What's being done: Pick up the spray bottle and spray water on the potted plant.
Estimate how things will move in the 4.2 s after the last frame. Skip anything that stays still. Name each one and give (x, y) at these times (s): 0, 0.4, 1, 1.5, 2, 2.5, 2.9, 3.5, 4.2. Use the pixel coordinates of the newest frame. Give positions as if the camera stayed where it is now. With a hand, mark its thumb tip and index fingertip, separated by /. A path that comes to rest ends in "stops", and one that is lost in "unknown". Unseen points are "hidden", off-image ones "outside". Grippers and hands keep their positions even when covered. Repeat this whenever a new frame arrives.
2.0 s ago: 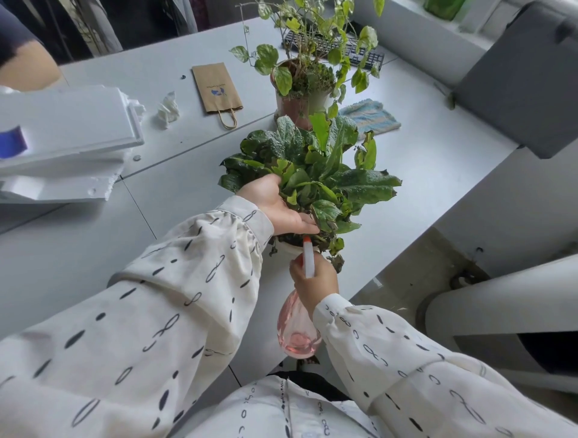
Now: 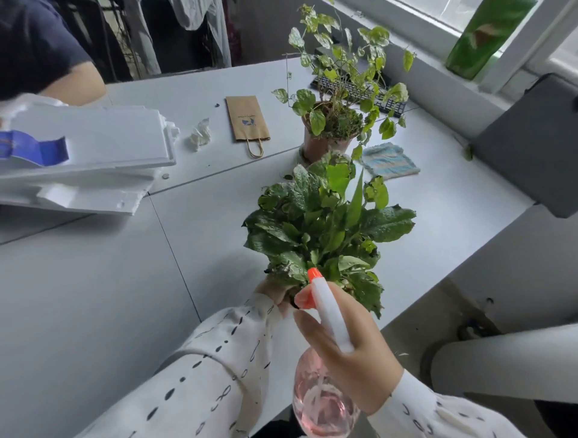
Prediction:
pink spray bottle with white and orange nozzle: (325, 375) (350, 386) (389, 391) (383, 383) (373, 378) (346, 378) (340, 392) (359, 413) (385, 404)
right hand: (299, 308)/(296, 305) (319, 309)/(320, 317) (362, 318)/(362, 320) (350, 312)/(348, 313) (337, 303)/(338, 306) (309, 296)/(312, 300) (312, 313)/(315, 324) (327, 339)/(335, 352) (356, 343)/(358, 340)

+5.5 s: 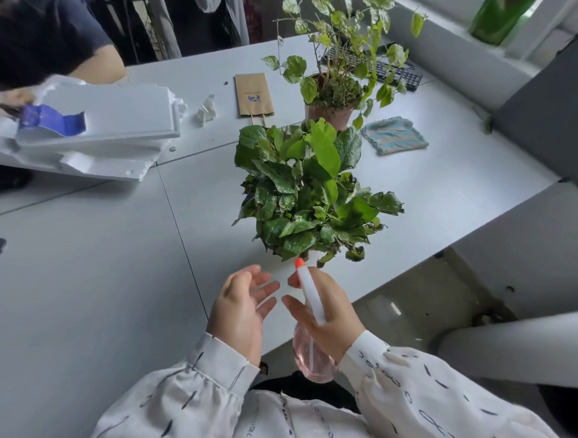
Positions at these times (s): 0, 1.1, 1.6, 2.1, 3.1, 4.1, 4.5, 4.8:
pink spray bottle with white and orange nozzle: (313, 339) (307, 346) (296, 326) (289, 314) (291, 317) (272, 344) (259, 329) (254, 325)
left hand: (247, 276)/(262, 267) (288, 173)/(324, 210) (295, 154)/(302, 186) (296, 154)/(311, 186) (294, 157)/(307, 182) (242, 215)/(265, 236) (225, 230)/(233, 237) (233, 232)/(239, 238)
right hand: (286, 293)/(290, 282) (301, 294)/(307, 289) (288, 270)/(293, 271) (283, 259)/(289, 259) (280, 263)/(287, 262) (264, 297)/(271, 282) (261, 267)/(262, 274) (251, 261)/(254, 261)

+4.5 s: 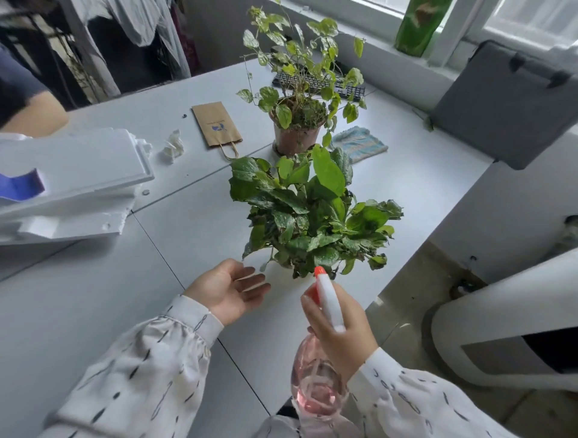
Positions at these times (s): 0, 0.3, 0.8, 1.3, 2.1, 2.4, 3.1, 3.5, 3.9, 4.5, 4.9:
pink spray bottle with white and orange nozzle: (321, 361) (317, 358) (297, 341) (313, 355) (336, 370) (370, 370) (354, 367) (310, 357) (299, 364) (306, 375) (325, 378)
bushy broad-leaved plant in white pot: (309, 215) (309, 215) (309, 215) (311, 217) (293, 236) (299, 230) stops
left hand: (246, 269)/(256, 274) (250, 268)/(260, 273) (255, 273)/(267, 271) (276, 258)/(282, 251) (291, 308)/(288, 280) (304, 302)/(308, 290) (253, 336)/(270, 314) (260, 315)/(275, 291) (247, 317)/(266, 295) (243, 323)/(261, 300) (254, 323)/(272, 301)
right hand: (302, 298)/(306, 305) (294, 296)/(295, 294) (285, 281)/(285, 282) (298, 305)/(299, 291) (310, 315)/(307, 305) (334, 311)/(331, 307) (313, 298)/(315, 304) (288, 275)/(288, 286) (261, 297)/(264, 300) (275, 321)/(275, 309) (290, 325)/(291, 320)

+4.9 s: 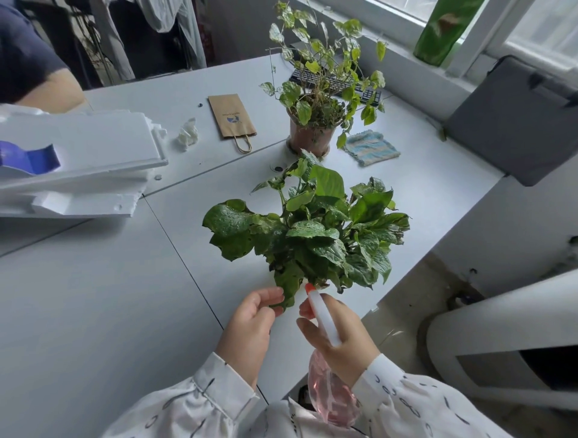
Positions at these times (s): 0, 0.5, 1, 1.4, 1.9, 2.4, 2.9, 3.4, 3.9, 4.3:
pink spray bottle with white and orange nozzle: (332, 372) (351, 374) (354, 365) (363, 371) (373, 373) (351, 354) (336, 349) (329, 343) (335, 347) (325, 349)
left hand: (266, 313)/(285, 292) (274, 318)/(294, 296) (285, 321)/(303, 297) (288, 286)/(309, 299) (301, 231)/(333, 248) (317, 200)/(352, 214) (315, 200)/(350, 215) (315, 201)/(346, 214) (315, 202)/(343, 215) (315, 206)/(346, 221)
right hand: (301, 318)/(301, 313) (325, 321)/(326, 322) (331, 309)/(334, 315) (335, 326)/(334, 309) (344, 328)/(345, 312) (323, 303)/(326, 299) (310, 299)/(310, 291) (310, 292)/(311, 285) (309, 295)/(312, 292) (306, 297)/(306, 298)

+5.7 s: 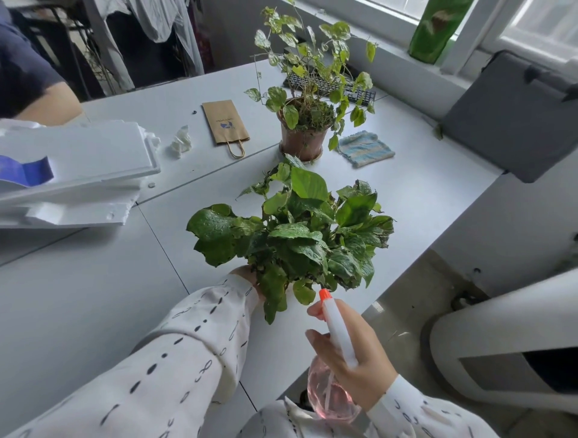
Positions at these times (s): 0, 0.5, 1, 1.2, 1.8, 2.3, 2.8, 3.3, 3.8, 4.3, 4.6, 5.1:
pink spray bottle with white and orange nozzle: hidden hidden (355, 375) (366, 368) (380, 366) (372, 366) (354, 359) (336, 368) (308, 398) (326, 398) (328, 392) (327, 377)

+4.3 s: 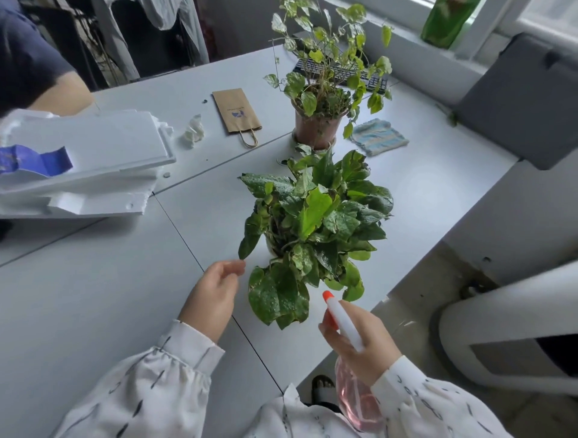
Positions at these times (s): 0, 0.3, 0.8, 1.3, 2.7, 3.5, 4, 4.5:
pink spray bottle with white and orange nozzle: (359, 379) (361, 374) (357, 359) (329, 344) (310, 338) (326, 337) (369, 324) (397, 264)
left hand: (231, 272)/(247, 265) (243, 251)/(286, 276) (299, 218)/(338, 230) (299, 208)/(325, 203) (302, 208)/(324, 195) (305, 212)/(326, 198) (289, 247)/(314, 251) (281, 309)/(303, 294)
right hand: (323, 321)/(332, 331) (333, 315)/(338, 314) (338, 312)/(342, 305) (302, 291)/(308, 293) (286, 287)/(291, 281) (307, 291)/(311, 293) (358, 301)/(361, 276) (386, 256)/(387, 234)

